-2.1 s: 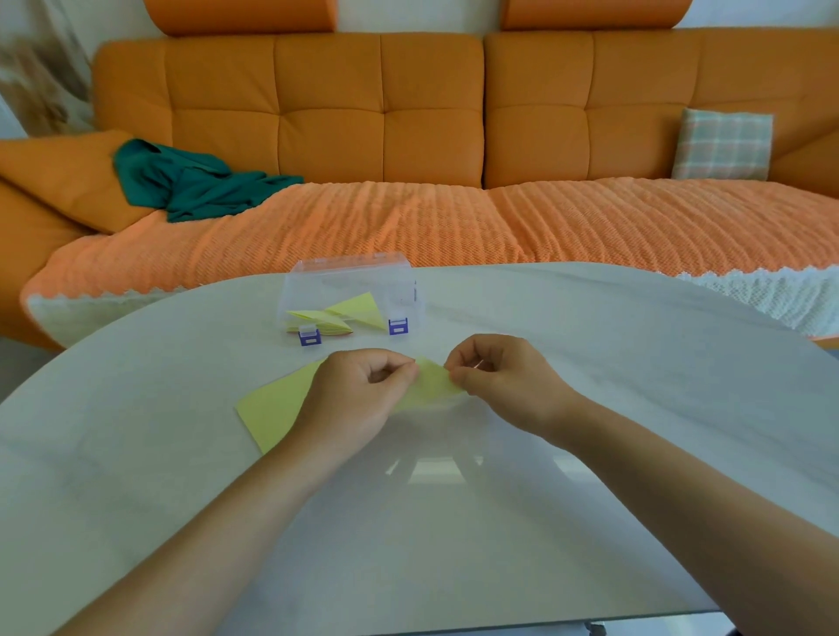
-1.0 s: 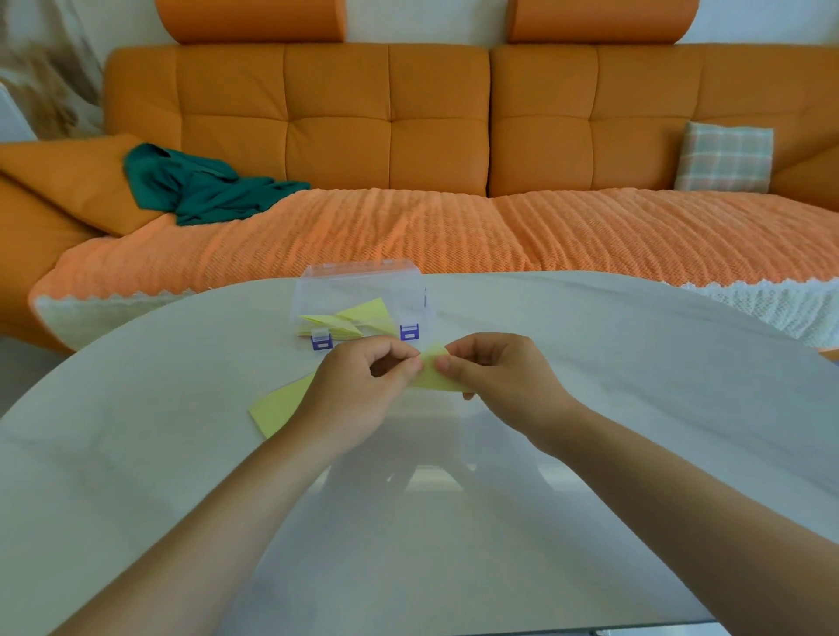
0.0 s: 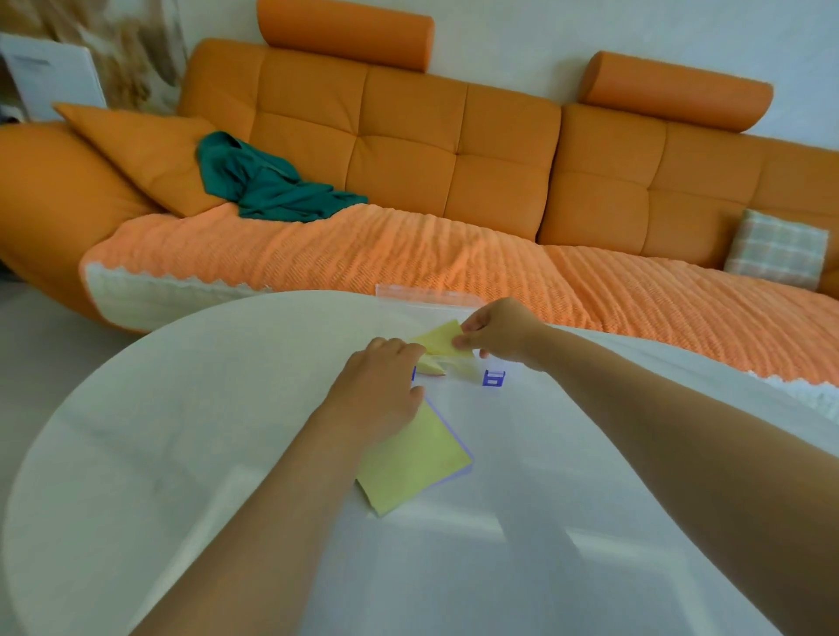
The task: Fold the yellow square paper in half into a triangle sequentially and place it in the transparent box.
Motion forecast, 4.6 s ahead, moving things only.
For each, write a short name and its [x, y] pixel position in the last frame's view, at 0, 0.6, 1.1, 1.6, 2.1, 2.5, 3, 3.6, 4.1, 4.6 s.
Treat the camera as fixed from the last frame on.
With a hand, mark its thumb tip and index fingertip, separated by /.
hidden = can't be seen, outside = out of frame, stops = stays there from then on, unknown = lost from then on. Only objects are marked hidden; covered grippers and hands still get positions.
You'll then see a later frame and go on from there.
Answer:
yellow paper sheet: [413, 458] [413, 458] [413, 458] [388, 452] [411, 435] [543, 466] [593, 462] [629, 479] [633, 478] [635, 474]
left hand: [421, 377]/[421, 341] [426, 379]/[425, 344] [399, 374]/[384, 356] [387, 457]/[369, 408] [388, 387]/[382, 396] [479, 416]/[474, 422] [502, 424]/[509, 428] [549, 428]/[571, 436] [557, 450]/[568, 444] [554, 439]/[569, 419]
right hand: [451, 342]/[463, 337] [458, 335]/[482, 337] [443, 359]/[436, 367] [398, 448]/[414, 405] [428, 405]/[433, 388] [526, 417]/[540, 443] [567, 495]/[554, 456] [571, 458]/[579, 465] [571, 440]/[577, 441] [576, 439]/[581, 444]

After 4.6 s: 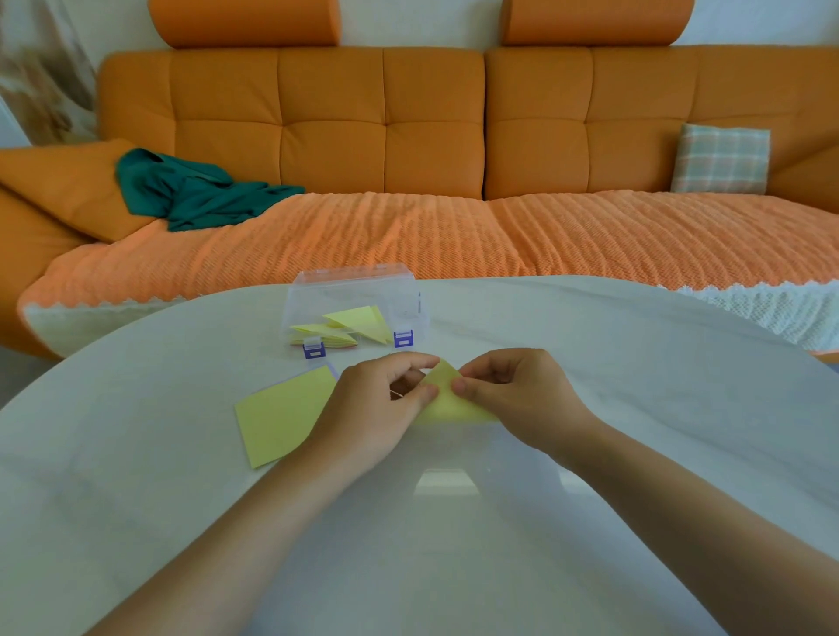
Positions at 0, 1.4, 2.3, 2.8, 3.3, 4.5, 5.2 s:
yellow paper sheet: [444, 400] [455, 429] [458, 439] [452, 440] [458, 442] [432, 438] [436, 424]
left hand: [433, 385]/[442, 364] [443, 409]/[447, 391] [449, 473]/[463, 441] [462, 501]/[456, 462] [475, 513]/[476, 456] [399, 463]/[408, 420] [444, 467]/[433, 439]
right hand: [451, 381]/[454, 384] [458, 400]/[456, 415] [458, 408]/[450, 424] [461, 410]/[453, 418] [492, 470]/[472, 461] [458, 462]/[455, 452] [471, 443]/[452, 428]

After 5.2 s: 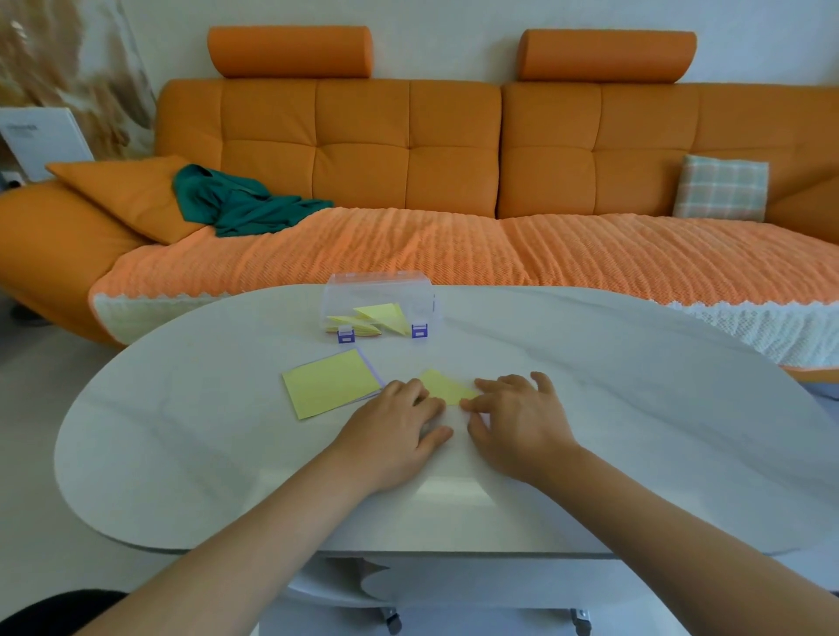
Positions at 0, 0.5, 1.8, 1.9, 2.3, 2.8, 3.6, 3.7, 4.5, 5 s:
yellow paper sheet: [444, 389] [442, 393] [434, 407] [435, 409] [428, 407] [426, 399] [457, 364] [449, 386] [442, 387] [428, 354]
left hand: [449, 424]/[441, 407] [432, 413]/[439, 402] [435, 383]/[435, 389] [437, 384]/[438, 390] [422, 386]/[422, 394] [422, 377]/[424, 383] [375, 361]/[376, 372] [394, 350]/[402, 360] [438, 374]/[442, 376] [432, 363]/[434, 359]
right hand: [471, 409]/[457, 401] [494, 405]/[484, 399] [445, 378]/[441, 382] [445, 380]/[443, 387] [462, 385]/[462, 387] [444, 374]/[444, 380] [481, 338]/[479, 347] [470, 353]/[468, 359] [452, 367]/[449, 329] [447, 368]/[445, 363]

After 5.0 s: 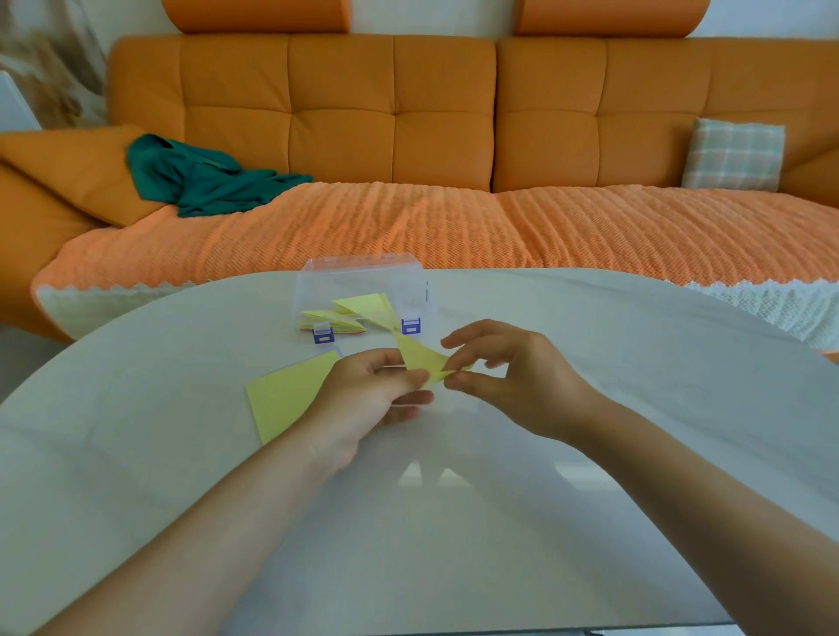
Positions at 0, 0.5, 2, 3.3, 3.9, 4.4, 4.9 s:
yellow paper sheet: [422, 361] [439, 366] [457, 425] [465, 420] stops
left hand: [427, 371]/[429, 365] [426, 356]/[443, 363] [428, 413]/[432, 415] [457, 458]/[480, 428] [463, 459]/[477, 428] [477, 456]/[488, 417] [461, 477]/[478, 447]
right hand: [446, 379]/[443, 373] [449, 367]/[460, 373] [456, 404]/[462, 412] [465, 418]/[466, 409] [490, 392]/[479, 398] [471, 410]/[478, 388] [470, 411]/[476, 394]

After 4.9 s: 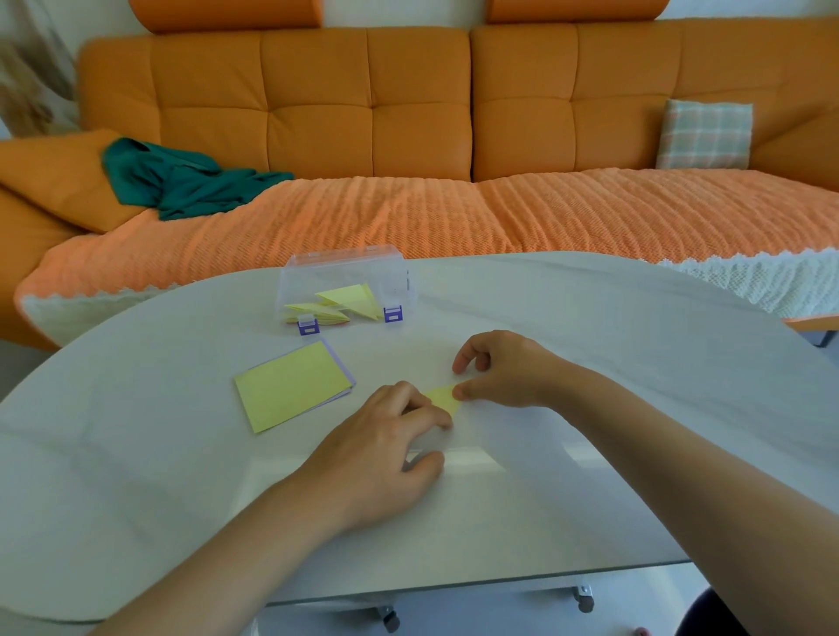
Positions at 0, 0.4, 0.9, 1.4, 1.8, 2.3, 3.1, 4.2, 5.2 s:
yellow paper sheet: [444, 399] [440, 406] [443, 387] [427, 399] [427, 396] [405, 370] [415, 358] [430, 362] [368, 306]
left hand: [441, 449]/[457, 421] [452, 421]/[453, 390] [420, 375]/[435, 384] [416, 368]/[421, 379] [422, 366]/[424, 376] [388, 348]/[392, 355] [380, 332]/[391, 340] [403, 361]/[405, 375] [312, 327]/[310, 337]
right hand: [450, 389]/[456, 373] [450, 389]/[449, 378] [448, 383]/[446, 382] [441, 372]/[438, 376] [436, 365]/[438, 375] [461, 347]/[455, 352] [440, 342]/[442, 354] [430, 337]/[430, 346] [392, 298]/[391, 303]

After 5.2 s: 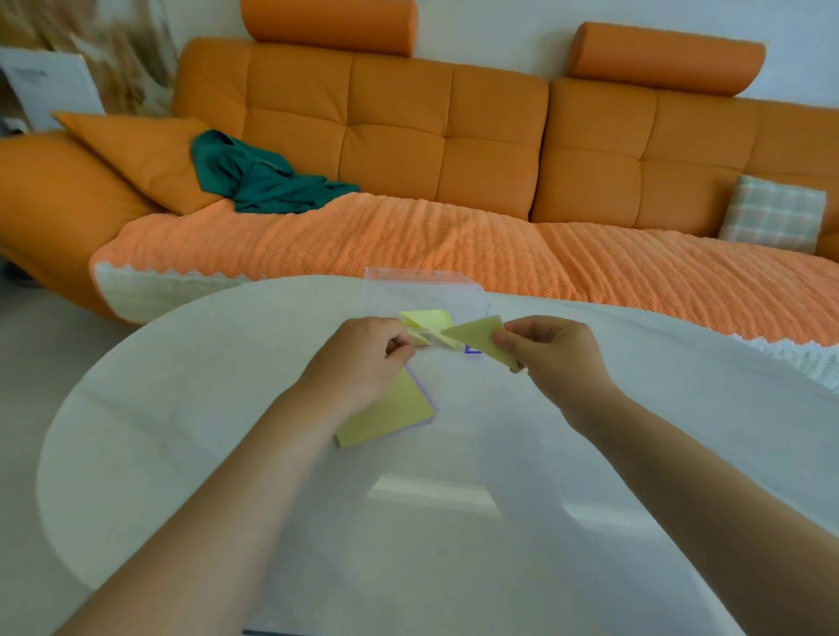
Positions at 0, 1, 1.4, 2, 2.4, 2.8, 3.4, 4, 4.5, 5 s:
yellow paper sheet: [481, 338] [398, 319] stops
yellow paper sheet: [389, 408] [389, 408] [389, 408] [363, 400] [359, 387] [354, 388] [463, 370] [526, 390] [545, 403] [549, 406]
left hand: [408, 348]/[406, 357] [375, 336]/[374, 308] [360, 335]/[353, 310] [370, 411]/[347, 352] [365, 397]/[349, 357] [353, 360]/[340, 370] [427, 358]/[435, 353] [472, 386]/[489, 362] [503, 388]/[509, 391] [510, 386]/[523, 389]
right hand: [496, 333]/[496, 338] [406, 314]/[416, 313] [420, 294]/[416, 303] [379, 417]/[391, 363] [379, 417]/[382, 358] [396, 368]/[402, 362] [517, 419]/[485, 363] [519, 415]/[525, 416] [535, 401]/[538, 385] [531, 391]/[529, 404]

